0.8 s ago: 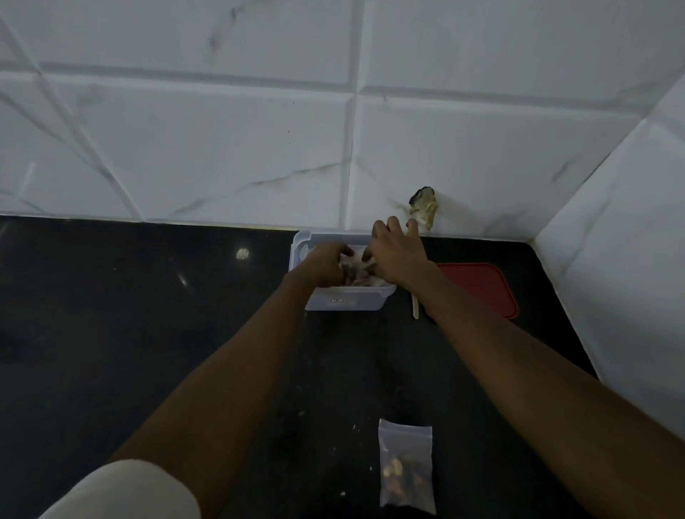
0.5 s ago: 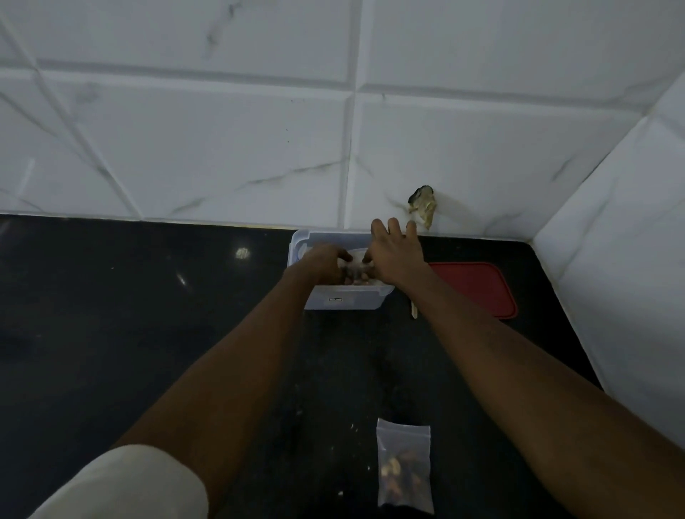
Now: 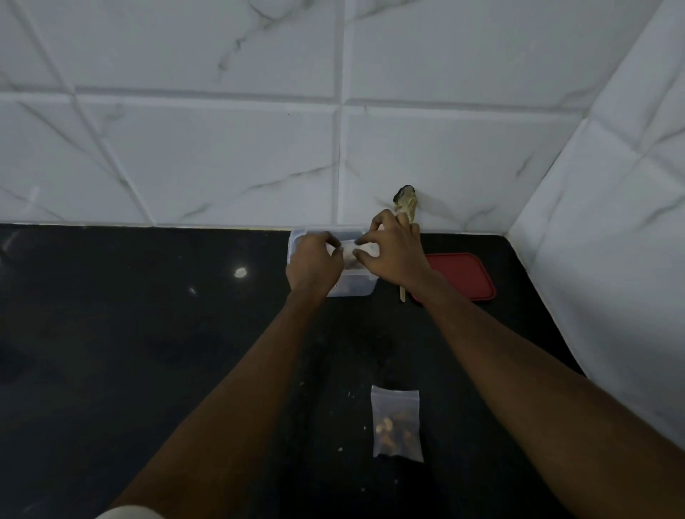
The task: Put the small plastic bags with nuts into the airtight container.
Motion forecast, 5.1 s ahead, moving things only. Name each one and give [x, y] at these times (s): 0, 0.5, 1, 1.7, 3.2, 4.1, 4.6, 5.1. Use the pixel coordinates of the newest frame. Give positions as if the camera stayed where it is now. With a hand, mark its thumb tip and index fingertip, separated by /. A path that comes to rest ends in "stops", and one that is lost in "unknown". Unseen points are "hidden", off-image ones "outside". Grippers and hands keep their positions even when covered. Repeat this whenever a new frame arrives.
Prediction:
small clear bag of nuts: [396, 425] [396, 425] [393, 421] [378, 338] [346, 257] [333, 255] stops
left hand: [337, 244]/[338, 242] [372, 345]/[367, 352] [382, 381]/[379, 384] [364, 334]/[364, 317] [327, 261]/[331, 241] [441, 280]/[419, 278] [445, 285]/[437, 293] [442, 254]/[432, 251]
right hand: [355, 253]/[357, 242] [387, 333]/[385, 327] [401, 392]/[402, 391] [391, 331]/[387, 324] [351, 239]/[352, 235] [486, 280]/[482, 273] [499, 299]/[500, 285] [507, 294]/[506, 286]

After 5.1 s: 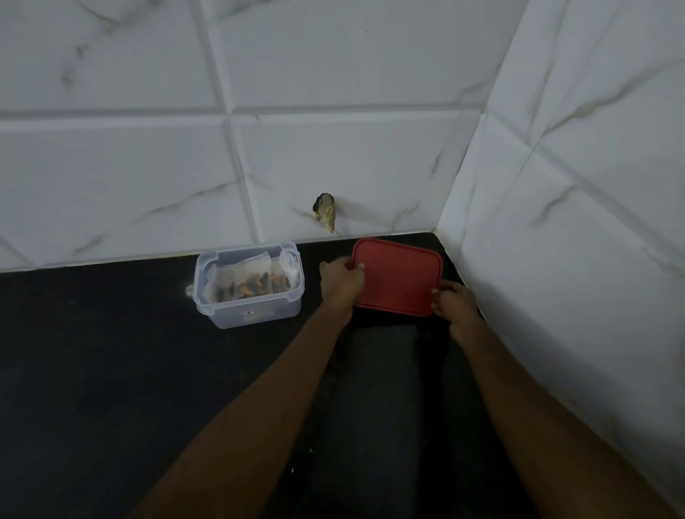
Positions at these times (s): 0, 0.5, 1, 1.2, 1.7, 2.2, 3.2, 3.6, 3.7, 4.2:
red container lid: [396, 277] [346, 248] [252, 242] [240, 260] [245, 267] [246, 266] [251, 273] stops
left hand: [362, 264]/[355, 260] [288, 220]/[289, 212] [186, 233]/[192, 220] [177, 257]/[188, 253] [191, 264]/[198, 263] [183, 261]/[195, 267] [195, 275]/[202, 262] [205, 277]/[201, 247] [216, 270]/[203, 247] [240, 266]/[207, 250]
right hand: [434, 295]/[434, 286] [391, 235]/[391, 242] [295, 239]/[302, 218] [285, 251]/[278, 229] [298, 259]/[285, 242] [284, 259]/[282, 231] [297, 266]/[284, 243] [271, 259]/[282, 238] stops

